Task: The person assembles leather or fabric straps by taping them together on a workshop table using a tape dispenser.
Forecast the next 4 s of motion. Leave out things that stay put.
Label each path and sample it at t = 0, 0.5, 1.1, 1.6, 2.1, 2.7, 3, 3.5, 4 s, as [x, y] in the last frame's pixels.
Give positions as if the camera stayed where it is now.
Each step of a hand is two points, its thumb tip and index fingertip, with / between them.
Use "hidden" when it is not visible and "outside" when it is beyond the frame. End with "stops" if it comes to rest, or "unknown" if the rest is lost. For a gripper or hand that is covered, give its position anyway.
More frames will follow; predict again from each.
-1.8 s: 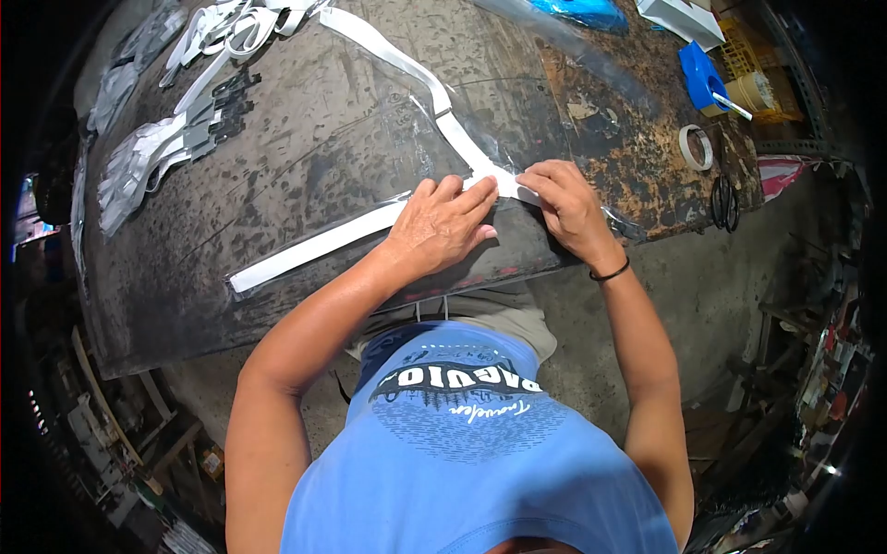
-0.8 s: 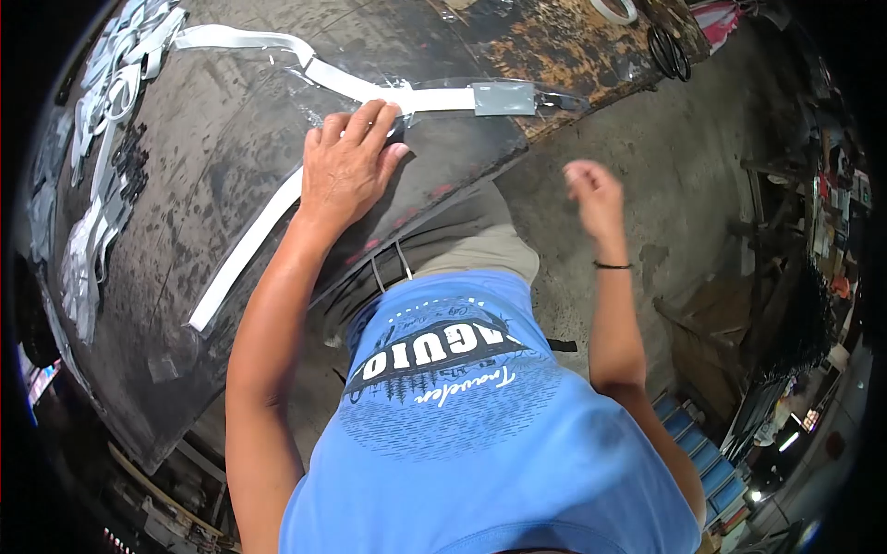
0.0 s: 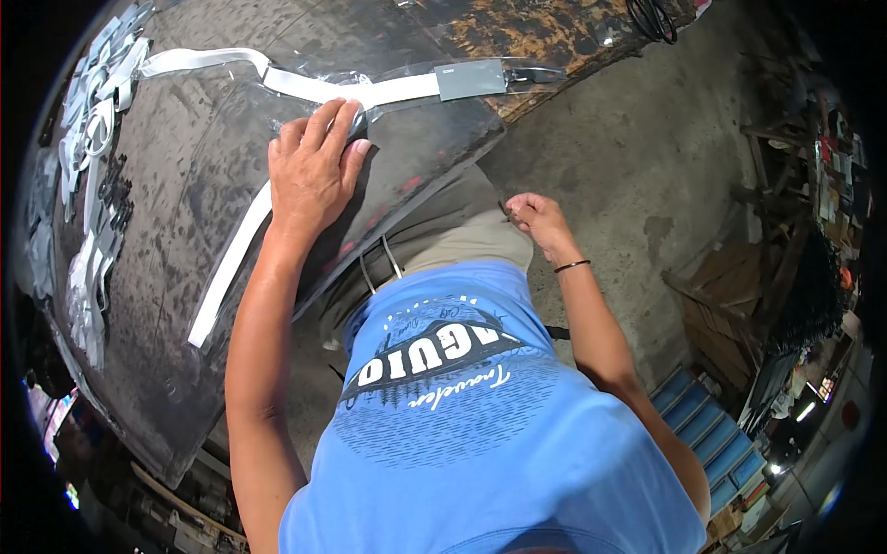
right hand: [510, 205]/[505, 207] [486, 197]/[467, 188] [479, 195]/[467, 197] [499, 150]/[499, 146] [370, 87]/[385, 84] [366, 87]/[383, 84] [365, 90]/[387, 83] [359, 80]/[393, 53] [380, 164]/[362, 88]

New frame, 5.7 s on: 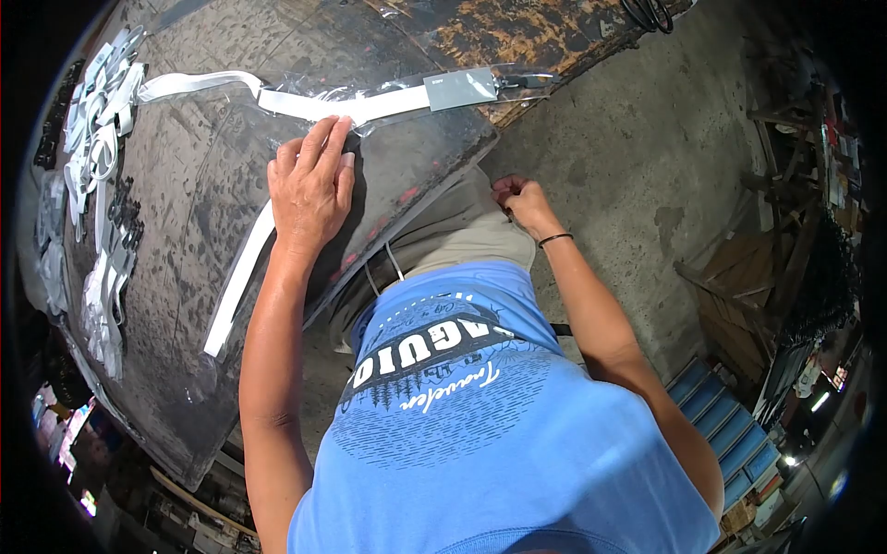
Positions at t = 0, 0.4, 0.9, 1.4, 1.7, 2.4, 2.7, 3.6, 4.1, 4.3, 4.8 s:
white Y-shaped strap in clear plastic: hidden [338, 113] [324, 116] [318, 121] [318, 123] [318, 127] [321, 127] [286, 107] [340, 115] [340, 115] [283, 166]
right hand: [494, 196]/[492, 188] [537, 167]/[537, 156] [349, 111]/[319, 34] [347, 107]/[324, 42] [327, 90]/[336, 82] [327, 114]/[331, 104] [333, 118]/[331, 101] [434, 69]/[441, 47] [364, 114]/[360, 78] [359, 119]/[359, 82] [359, 124]/[367, 99]

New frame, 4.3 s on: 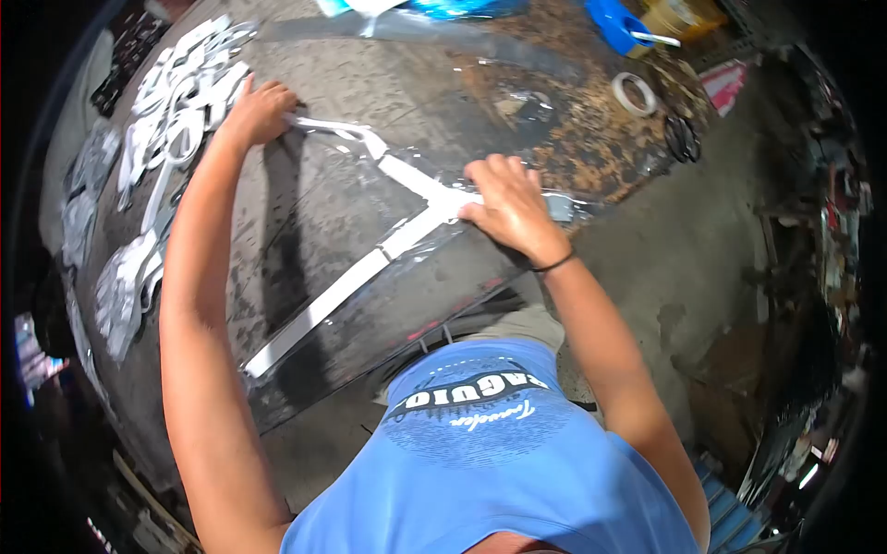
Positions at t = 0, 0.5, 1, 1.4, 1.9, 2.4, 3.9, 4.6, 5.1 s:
white Y-shaped strap in clear plastic: [443, 199] [393, 232] [360, 260] [322, 264] [406, 232] [397, 230] [408, 237] [435, 208] [435, 219]
left hand: [277, 124]/[288, 106] [275, 316]/[263, 292] [269, 358]/[258, 343] [230, 326]/[217, 305] [243, 311]/[227, 279] [180, 244]/[173, 214] [317, 351]/[281, 320] [286, 377]/[248, 356] [406, 248]/[410, 228]
right hand: [466, 211]/[473, 180] [465, 215]/[477, 196] [464, 211]/[460, 196] [421, 193]/[412, 190] [462, 247]/[455, 204] [482, 223]/[491, 206] [380, 344]/[337, 314] [368, 343]/[341, 288] [471, 247]/[462, 223]

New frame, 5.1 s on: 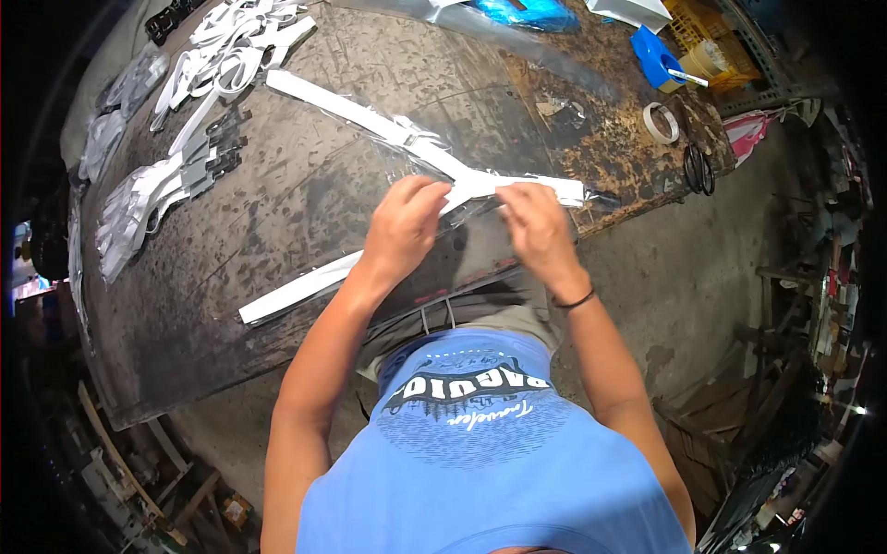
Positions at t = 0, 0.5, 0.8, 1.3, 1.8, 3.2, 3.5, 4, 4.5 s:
left hand: [437, 206]/[445, 187] [460, 190]/[471, 179] [465, 191]/[467, 183] [465, 195]/[467, 188] [469, 190]/[473, 171] [468, 185]/[482, 162] [618, 195]/[609, 190] [661, 173]/[658, 179] [663, 186]/[659, 191]
right hand: [497, 220]/[493, 194] [510, 202]/[500, 189] [487, 203]/[490, 195] [502, 222]/[491, 195] [485, 225]/[481, 178] [664, 190]/[669, 188] [653, 184]/[657, 192] [669, 190]/[661, 192] [698, 176]/[707, 152]

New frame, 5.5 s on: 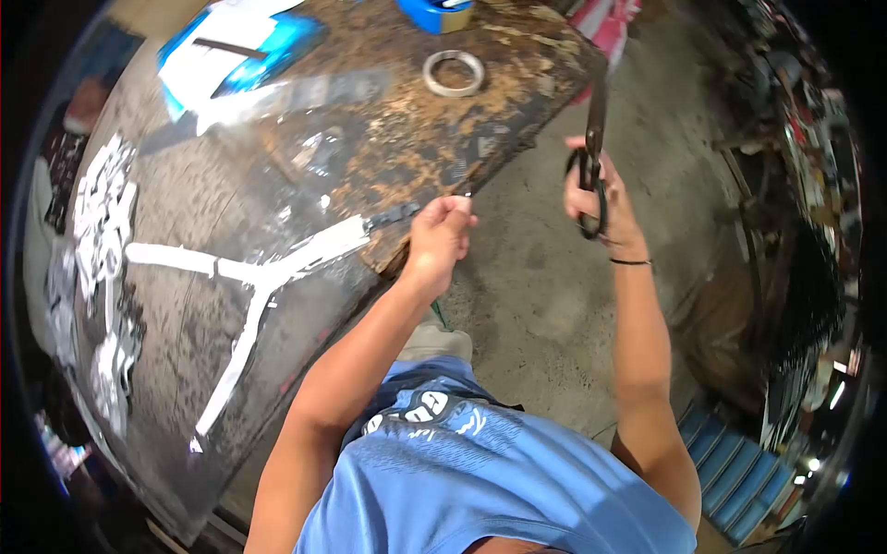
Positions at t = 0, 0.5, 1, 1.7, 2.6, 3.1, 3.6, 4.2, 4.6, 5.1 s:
black scissors: [592, 163] [554, 207] [545, 202] [546, 251] [577, 235] [572, 245] [590, 228] [608, 230] [595, 208] [567, 183]
strip of clear tape: [468, 187] [461, 170] [460, 165] hidden hidden hidden hidden [474, 138] [471, 153] [461, 173]
left hand: [466, 200]/[467, 206] [466, 205]/[468, 207] [464, 204]/[470, 204] [411, 315]/[408, 303] [409, 322]/[410, 318] [411, 316]/[406, 299] [454, 301]/[445, 283] [468, 147]/[505, 166] [474, 171]/[486, 167] [465, 214]/[472, 201]
right hand: [566, 196]/[568, 143] [550, 227]/[539, 205] [545, 228]/[533, 200] [561, 291]/[529, 242] [604, 282]/[555, 230] [593, 291]/[550, 238] [612, 276]/[566, 222] [635, 271]/[587, 221] [601, 237]/[577, 202] [571, 208]/[557, 184]

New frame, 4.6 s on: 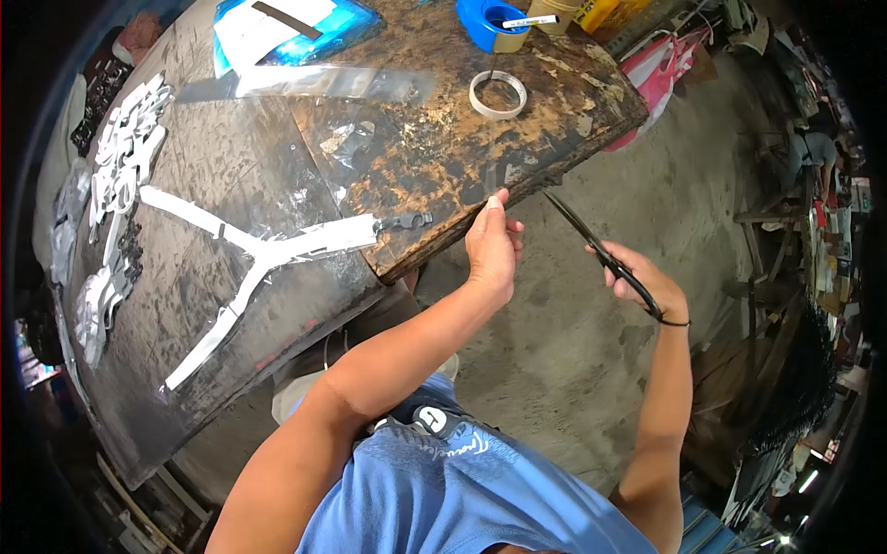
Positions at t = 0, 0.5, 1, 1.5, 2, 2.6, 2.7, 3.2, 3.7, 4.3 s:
black scissors: [607, 258] [585, 226] [564, 247] [555, 244] [593, 256] [549, 144] [563, 147] stops
strip of clear tape: [496, 177] [482, 195] [479, 189] [480, 182] hidden hidden hidden hidden hidden hidden
left hand: [495, 196]/[508, 194] [477, 236]/[487, 225] [473, 249]/[481, 233] [473, 250]/[482, 234] [444, 288]/[462, 284] [393, 315]/[415, 318] [390, 324]/[412, 328] [355, 350]/[365, 338] [284, 381]/[291, 367] [251, 271]/[246, 261]
right hand: [607, 288]/[591, 247] [583, 252]/[575, 226] [556, 279]/[546, 240] [548, 280]/[540, 240] [591, 281]/[569, 238] [529, 156]/[546, 130] [454, 244]/[454, 219] [415, 334]/[420, 334] [406, 365]/[423, 358] [303, 253]/[296, 245]

